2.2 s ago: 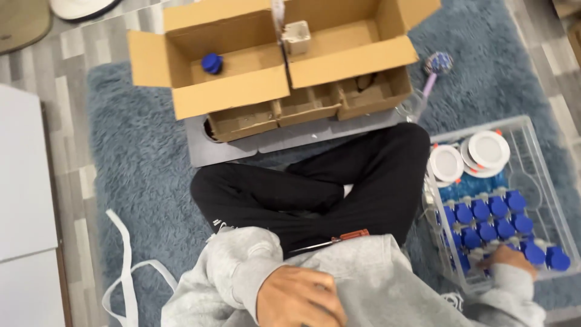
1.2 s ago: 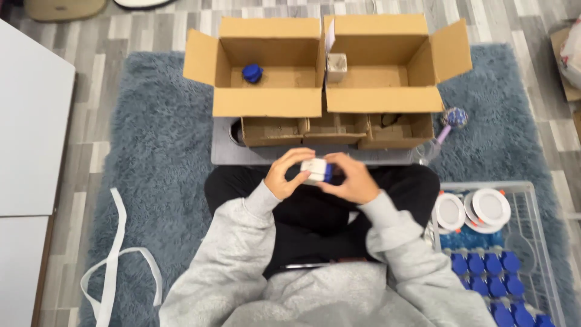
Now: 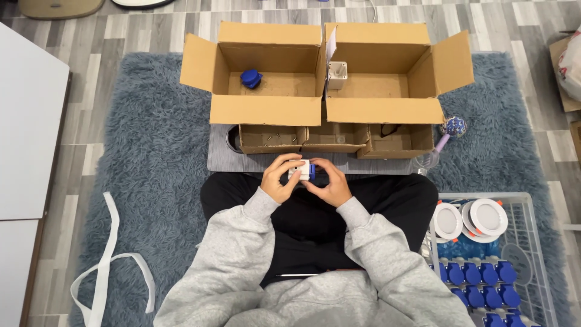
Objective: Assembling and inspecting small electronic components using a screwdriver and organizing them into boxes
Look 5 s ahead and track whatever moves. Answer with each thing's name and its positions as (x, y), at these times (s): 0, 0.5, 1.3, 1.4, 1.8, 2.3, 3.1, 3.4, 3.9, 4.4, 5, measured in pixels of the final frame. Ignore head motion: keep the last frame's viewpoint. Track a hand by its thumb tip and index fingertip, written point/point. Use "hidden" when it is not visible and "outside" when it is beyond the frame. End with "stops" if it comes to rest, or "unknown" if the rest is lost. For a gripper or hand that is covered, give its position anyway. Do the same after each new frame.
left hand: (300, 171)/(304, 163) (304, 168)/(295, 165) (303, 168)/(298, 162) (304, 169)/(302, 163) (299, 168)/(303, 162) (299, 170)/(306, 166) (332, 232)/(331, 227) outside (310, 325)/(321, 320) (312, 181)/(308, 164) (311, 175)/(310, 161)
right hand: (304, 181)/(312, 163) (304, 181)/(312, 163) (304, 180)/(312, 162) (304, 180)/(312, 162) (304, 181)/(312, 163) (304, 180)/(313, 163) (303, 181)/(312, 162) (303, 183)/(311, 162) (304, 182)/(312, 161) (317, 212)/(323, 200) (342, 281)/(336, 272)

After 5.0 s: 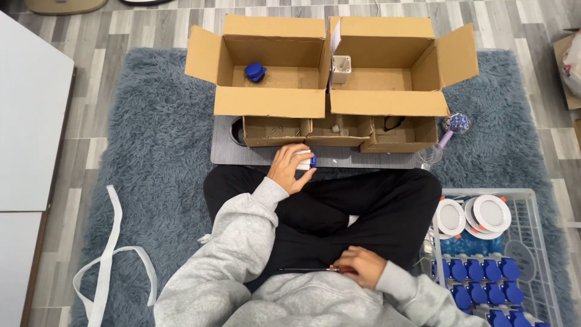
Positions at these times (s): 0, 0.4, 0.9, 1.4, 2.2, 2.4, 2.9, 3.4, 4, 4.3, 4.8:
orange-handled screwdriver: (325, 269) (355, 196) (365, 176) (363, 174) (362, 173) (360, 175) (360, 176) (360, 174) (361, 175) (365, 176) (368, 177)
right hand: (343, 275)/(337, 267) (376, 206)/(372, 194) (394, 176)/(391, 172) (390, 173)/(387, 169) (381, 178)/(381, 169) (388, 170)/(379, 170) (386, 170)/(378, 169) (384, 169)/(376, 169) (385, 177)/(383, 172) (386, 179)/(386, 174) (389, 178)/(389, 172)

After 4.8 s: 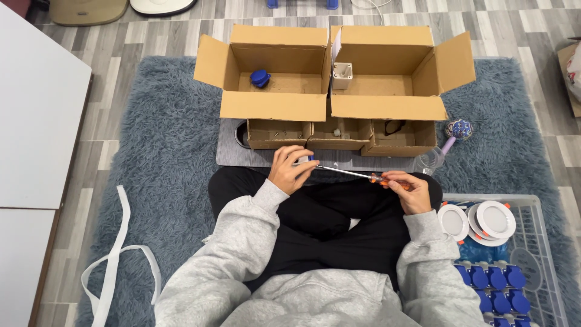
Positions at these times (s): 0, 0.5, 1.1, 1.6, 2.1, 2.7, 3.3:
small metal screw: (319, 166) (284, 134) hidden hidden hidden hidden hidden
left hand: (314, 165)/(318, 161) (282, 135)/(281, 137) (307, 172)/(306, 148) (304, 175)/(312, 162) (314, 176)/(311, 166) (312, 170)/(311, 165) (312, 170)/(312, 163)

